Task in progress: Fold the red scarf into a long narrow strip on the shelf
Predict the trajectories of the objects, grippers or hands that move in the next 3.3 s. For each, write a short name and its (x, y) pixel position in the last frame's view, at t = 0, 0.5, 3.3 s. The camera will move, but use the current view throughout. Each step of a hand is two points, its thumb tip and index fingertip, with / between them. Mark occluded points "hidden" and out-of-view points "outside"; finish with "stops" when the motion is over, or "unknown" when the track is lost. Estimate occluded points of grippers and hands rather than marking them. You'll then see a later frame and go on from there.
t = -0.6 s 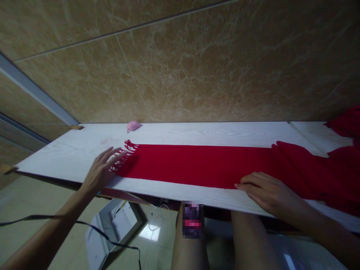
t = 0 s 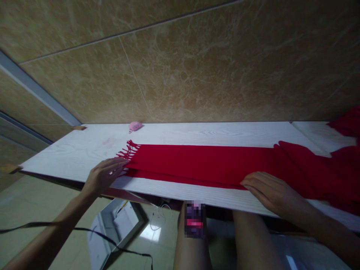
left hand: (123, 167)/(129, 164) (120, 174)/(125, 169) (105, 169)/(86, 151)
right hand: (251, 186)/(240, 186) (251, 187)/(242, 188) (254, 168)/(250, 154)

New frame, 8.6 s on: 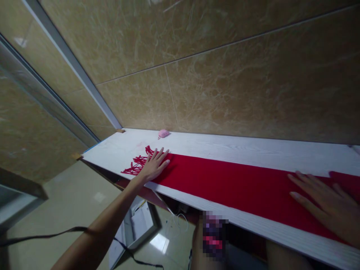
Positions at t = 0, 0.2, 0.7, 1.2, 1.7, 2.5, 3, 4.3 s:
red fringed scarf: (231, 186) (231, 186) (231, 186) (231, 186) (231, 186) (231, 186) (231, 186) (239, 184)
left hand: (167, 161)/(167, 151) (175, 163)/(174, 152) (167, 159)/(166, 151) (224, 176)/(223, 164) (154, 158)/(156, 151) (204, 171)/(205, 160) (159, 157)/(160, 150) (161, 159)/(161, 151)
right hand: (301, 201)/(282, 182) (289, 194)/(283, 176) (288, 191)/(283, 175) (228, 178)/(230, 165) (271, 187)/(272, 172) (263, 185)/(263, 170) (301, 191)/(300, 175) (285, 180)/(285, 166)

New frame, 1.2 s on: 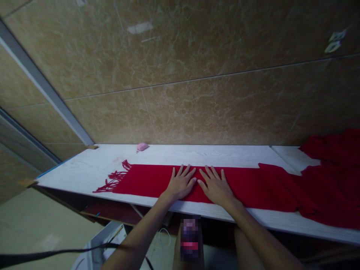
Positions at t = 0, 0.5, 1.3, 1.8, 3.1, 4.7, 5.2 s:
red fringed scarf: (214, 185) (214, 185) (214, 185) (214, 185) (209, 185) (196, 178) (195, 183)
left hand: (196, 178)/(195, 169) (132, 172)/(134, 165) (180, 177)/(181, 168) (137, 170)/(139, 164) (139, 171)/(140, 164) (145, 164)/(145, 157) (157, 180)/(164, 175)
right hand: (198, 180)/(200, 169) (229, 182)/(230, 170) (222, 181)/(223, 170) (246, 181)/(246, 170) (235, 174)/(236, 164) (267, 195)/(262, 180) (252, 186)/(252, 174)

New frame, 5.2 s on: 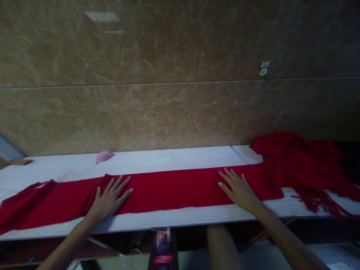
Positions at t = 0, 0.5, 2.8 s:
red fringed scarf: (169, 190) (171, 189) (183, 189)
left hand: (123, 195)/(133, 187) (132, 187)/(133, 175) (190, 188)/(183, 174)

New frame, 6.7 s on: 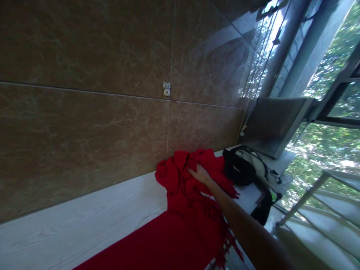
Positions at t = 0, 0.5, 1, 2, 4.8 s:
red fringed scarf: (149, 246) (149, 246) outside outside outside
right hand: (188, 170)/(192, 164) (228, 181)/(229, 172) (125, 264)/(128, 233) (136, 245)/(139, 220) unknown

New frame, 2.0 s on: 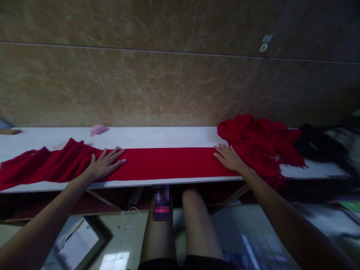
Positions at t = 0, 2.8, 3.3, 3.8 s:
left hand: (123, 158)/(123, 150) (121, 161)/(121, 151) (124, 162)/(122, 151) (109, 160)/(109, 151)

